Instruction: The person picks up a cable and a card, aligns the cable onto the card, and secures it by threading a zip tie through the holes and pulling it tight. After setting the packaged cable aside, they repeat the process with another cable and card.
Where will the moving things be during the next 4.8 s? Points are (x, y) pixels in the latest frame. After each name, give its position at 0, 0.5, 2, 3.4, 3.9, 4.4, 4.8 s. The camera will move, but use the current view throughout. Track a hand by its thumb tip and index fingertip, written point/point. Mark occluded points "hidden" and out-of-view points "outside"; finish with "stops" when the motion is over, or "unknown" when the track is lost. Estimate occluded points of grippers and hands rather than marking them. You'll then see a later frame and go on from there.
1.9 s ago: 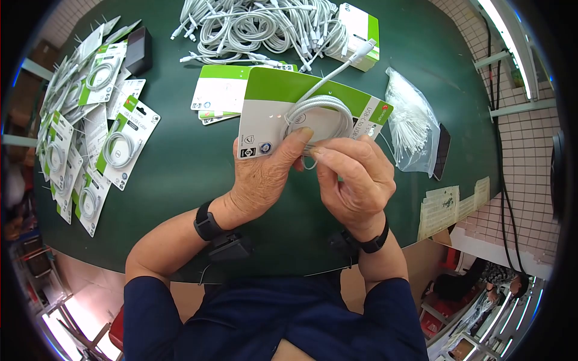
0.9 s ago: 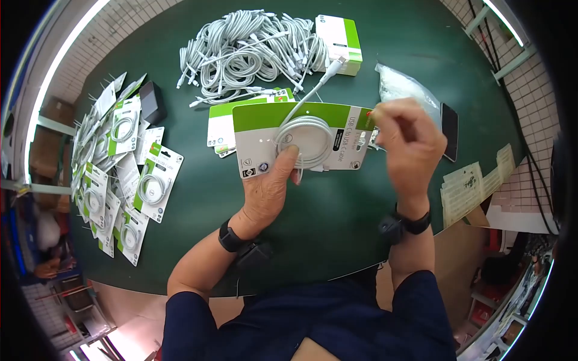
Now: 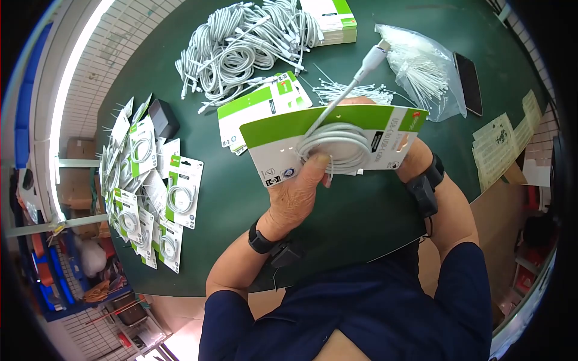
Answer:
green and white packaging card: (335, 142) (337, 148) (312, 149) (303, 152) (342, 173) stops
coiled white USB cable: (334, 147) (328, 153) (296, 161) (303, 162) (330, 182) stops
white zip tie: (331, 168) (336, 128) hidden (294, 141) (320, 159) stops
left hand: (322, 153)/(307, 126) (326, 154)/(325, 140) (289, 161)/(273, 120) (287, 164)/(287, 156) (312, 184)/(313, 179) stops
right hand: (343, 139)/(325, 118) (334, 111)/(334, 114) (324, 137)/(320, 125) (317, 149)/(313, 138) (356, 112)/(354, 105) (351, 112)/(356, 109) (350, 114)/(354, 109)

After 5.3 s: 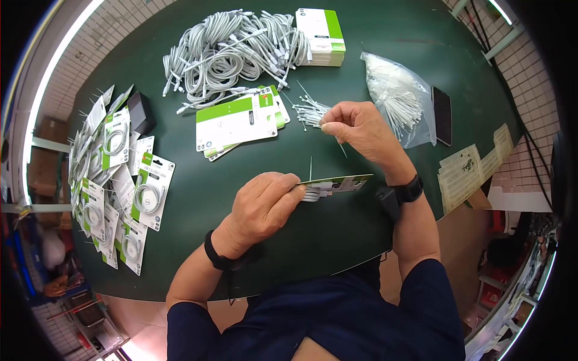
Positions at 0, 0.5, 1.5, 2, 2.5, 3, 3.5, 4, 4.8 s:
green and white packaging card: (323, 185) (324, 185) (331, 183) (330, 183) (330, 183) (332, 182) (329, 182) (328, 186) (305, 187)
coiled white USB cable: (312, 193) (313, 191) (315, 190) (314, 190) (315, 190) (318, 190) (315, 191) (317, 195) (294, 188)
white zip tie: (338, 140) (327, 150) (313, 153) (312, 155) (310, 158) (314, 175) (313, 181) (319, 189) (291, 156)
left hand: (295, 191)/(298, 189) (299, 192)/(301, 185) (302, 189)/(302, 184) (301, 189)/(301, 185) (301, 189)/(301, 185) (300, 187)/(311, 177) (297, 187)/(311, 175) (296, 195)/(310, 184) (286, 180)/(287, 164)
right hand: (326, 121)/(329, 125) (316, 121)/(319, 133) (310, 135)/(312, 137) (307, 141)/(310, 144) (306, 146)/(310, 147) (310, 161)/(312, 164) (308, 159)/(307, 169) (306, 170)/(305, 176) (299, 165)/(295, 159)

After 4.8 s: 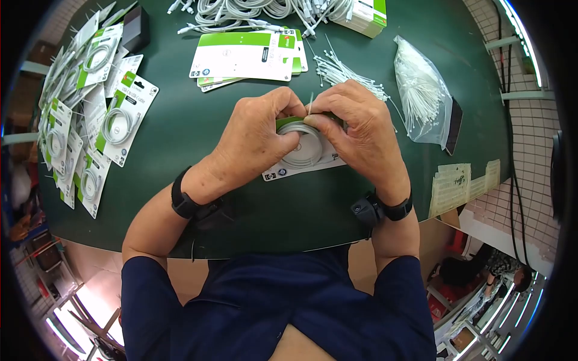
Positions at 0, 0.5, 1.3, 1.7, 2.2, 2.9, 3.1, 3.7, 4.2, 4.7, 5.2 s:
green and white packaging card: (314, 146) (313, 146) (315, 153) (314, 157) (314, 159) (311, 156) (310, 153) (310, 155) (310, 153) (308, 150) (299, 135)
coiled white USB cable: (301, 144) (302, 145) (305, 151) (306, 154) (305, 155) (301, 153) (301, 152) (301, 153) (299, 153) (297, 150) (289, 135)
white zip tie: (311, 106) (309, 110) (310, 104) (308, 105) (310, 95) (306, 95) (306, 99) (309, 98) (307, 119) (312, 156) (292, 127)
left hand: (294, 132)/(300, 114) (288, 130)/(296, 120) (302, 137)/(306, 129) (304, 138)/(306, 132) (306, 139)/(305, 134) (303, 138)/(303, 131) (301, 136)/(302, 129) (301, 137)/(302, 131) (302, 132)/(302, 125) (298, 130)/(300, 125) (283, 117)/(287, 111)
right hand: (316, 119)/(315, 110) (312, 105)/(319, 103) (310, 96)/(314, 96) (309, 96)/(315, 95) (311, 106)/(311, 103) (308, 106)/(307, 102) (307, 104)/(306, 101) (310, 103)/(308, 100) (320, 110)/(305, 101) (316, 146)/(301, 138) (304, 135)/(300, 127)

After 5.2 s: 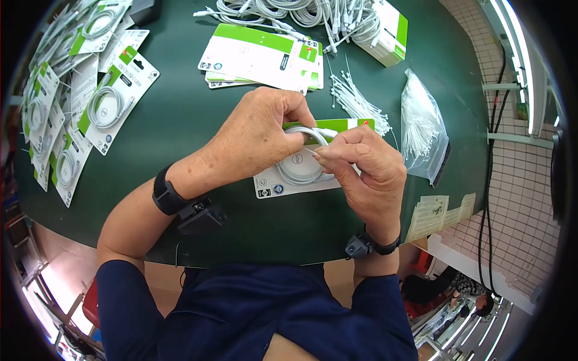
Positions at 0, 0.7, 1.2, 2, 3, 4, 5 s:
green and white packaging card: (312, 158) (310, 156) (309, 157) (308, 159) (340, 167) (353, 186) (346, 183)
coiled white USB cable: (302, 156) (299, 154) (298, 155) (298, 155) (313, 165) (334, 187) (330, 185)
white zip tie: (312, 152) (320, 147) (316, 144) hidden (326, 147) (338, 156) (329, 146)
left hand: (299, 137)/(304, 131) (292, 132)/(301, 126) (291, 134)/(300, 125) (302, 136)/(303, 124) (303, 147)/(321, 138) (299, 169)/(343, 172) (318, 177)/(351, 171)
right hand: (321, 161)/(322, 155) (319, 155)/(325, 161) (313, 152)/(323, 158) (315, 150)/(308, 140) (397, 110)/(394, 114) (344, 149)/(341, 157) (336, 129)/(337, 139)

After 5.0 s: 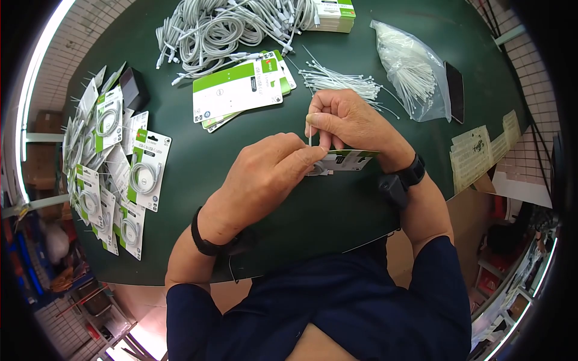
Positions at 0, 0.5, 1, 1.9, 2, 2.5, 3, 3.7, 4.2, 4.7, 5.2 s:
green and white packaging card: (331, 162) (329, 163) (310, 126) (294, 94) (293, 95) (298, 102) (297, 109) (325, 87) (323, 85) (289, 94) (304, 176)
coiled white USB cable: (315, 169) (314, 168) (291, 145) (293, 124) (291, 119) (300, 129) (299, 133) (317, 108) (311, 104) (299, 121) hidden
white zip tie: hidden hidden hidden (317, 108) hidden hidden hidden (344, 105) (341, 107) (327, 119) (319, 127)
white zip tie: (310, 135) (311, 134) (285, 104) hidden hidden hidden hidden (286, 93) (283, 88) (283, 105) (283, 124)
left hand: (306, 166)/(325, 149) (307, 166)/(313, 147) (285, 140)/(279, 124) (269, 115)/(273, 101) (269, 116)/(269, 101) (300, 125)/(290, 84) (298, 115)/(295, 101) (337, 137)/(324, 115) (327, 132)/(317, 115) (299, 115)/(291, 95) (298, 163)/(292, 152)
right hand: (307, 118)/(314, 126) (308, 119)/(317, 127) (343, 70)/(341, 79) (312, 107)/(296, 92) (308, 104)/(297, 91) (322, 92)/(296, 93) (318, 96)/(295, 97) (359, 76)/(320, 70) (364, 77)/(322, 69) (346, 84)/(317, 59) (317, 149)/(311, 137)

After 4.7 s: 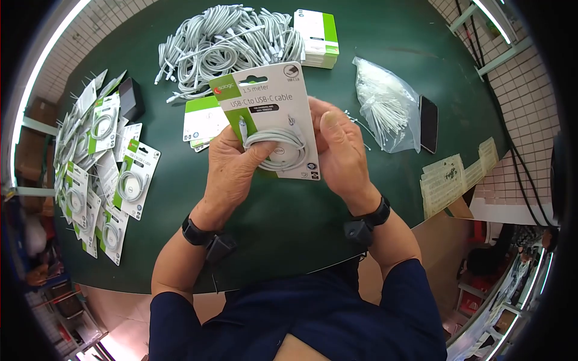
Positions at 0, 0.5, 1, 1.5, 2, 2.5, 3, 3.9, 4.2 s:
green and white packaging card: (269, 125) (276, 196) (280, 202) (272, 207) (285, 213) (262, 138) (248, 133) (268, 138) (270, 136)
coiled white USB cable: (275, 149) hidden hidden hidden hidden (265, 158) (254, 151) (271, 153) (272, 152)
white zip tie: (300, 148) (292, 155) (293, 156) (308, 149) (302, 157) (287, 147) (274, 138) hidden hidden
white zip tie: (263, 134) (261, 150) (268, 155) (259, 154) (273, 168) hidden hidden hidden hidden
left hand: (275, 143)/(271, 125) (272, 184)/(266, 174) (278, 192)/(271, 182) (271, 192)/(262, 181) (279, 199)/(272, 191) (270, 165)/(265, 148) (247, 137)/(247, 121) (254, 138)/(263, 130) (258, 137)/(266, 129)
right hand: (316, 119)/(295, 96) (288, 173)/(284, 163) (285, 173)/(297, 169) (290, 164)/(301, 161) (287, 173)/(298, 167) (314, 110)/(309, 102) (279, 143)/(278, 122) (281, 134)/(277, 130) (280, 135)/(276, 131)

